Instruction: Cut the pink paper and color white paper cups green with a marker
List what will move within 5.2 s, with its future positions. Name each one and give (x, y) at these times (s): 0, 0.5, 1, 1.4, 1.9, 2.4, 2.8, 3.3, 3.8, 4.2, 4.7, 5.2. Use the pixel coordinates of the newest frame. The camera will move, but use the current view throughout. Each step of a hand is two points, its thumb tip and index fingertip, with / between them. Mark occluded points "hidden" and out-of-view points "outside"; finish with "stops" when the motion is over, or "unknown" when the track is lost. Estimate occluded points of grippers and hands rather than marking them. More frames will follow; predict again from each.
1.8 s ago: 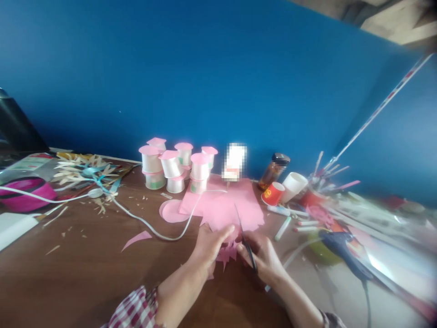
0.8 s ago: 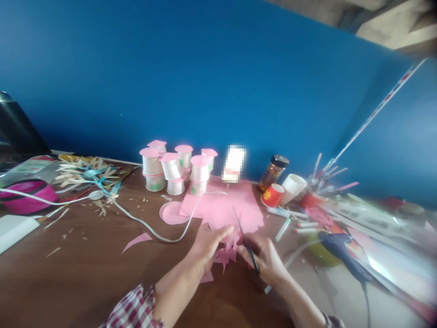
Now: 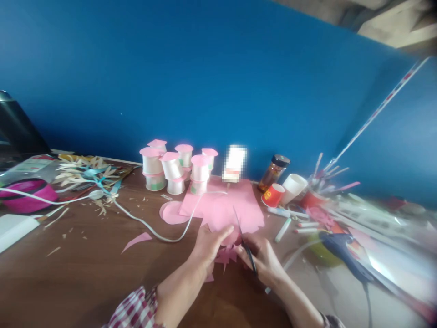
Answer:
pink paper piece: (229, 228) (229, 227) (228, 227) (229, 227) (228, 226) (228, 226) (229, 226) (229, 228) (229, 227) (225, 224) stops

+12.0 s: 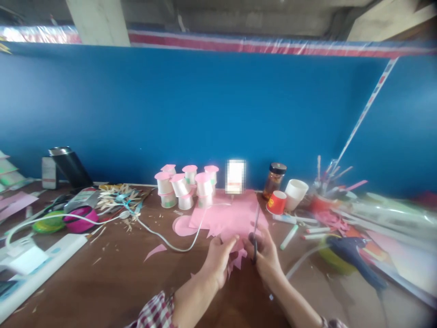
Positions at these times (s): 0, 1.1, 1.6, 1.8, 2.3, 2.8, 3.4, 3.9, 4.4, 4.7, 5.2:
black-handled scissors: (255, 235) (250, 238) (250, 237) (251, 237) (240, 245) stops
pink paper piece: (234, 233) (232, 234) (232, 235) (226, 230) stops
left hand: (240, 234)/(238, 233) (236, 236)/(237, 239) (238, 237)/(238, 240) (232, 232)/(232, 231) (227, 228)/(228, 231) (230, 229)/(229, 235) (230, 230)/(229, 233) (230, 231)/(228, 232) (229, 230)/(228, 233) (228, 229)/(227, 231) (232, 230)/(230, 231)
right hand: (241, 240)/(250, 223) (237, 247)/(248, 229) (236, 248)/(247, 227) (237, 245)/(242, 235) (232, 253)/(231, 248) (234, 249)/(232, 247) (233, 249)/(232, 247) (233, 250)/(233, 250) stops

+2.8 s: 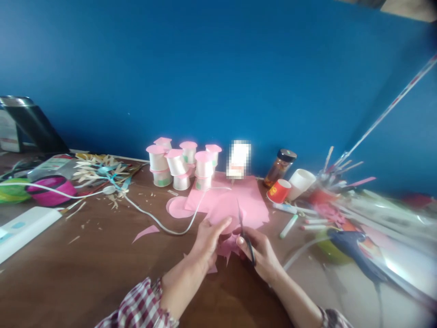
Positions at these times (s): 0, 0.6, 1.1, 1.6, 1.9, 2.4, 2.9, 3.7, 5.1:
right hand: (237, 238)/(233, 235) (236, 238)/(233, 235) (236, 239)/(234, 237) (236, 239)/(234, 239) (234, 240)/(235, 239) (236, 239)/(235, 239) (237, 240)/(235, 242) (235, 241)/(236, 243) (236, 243)/(240, 247)

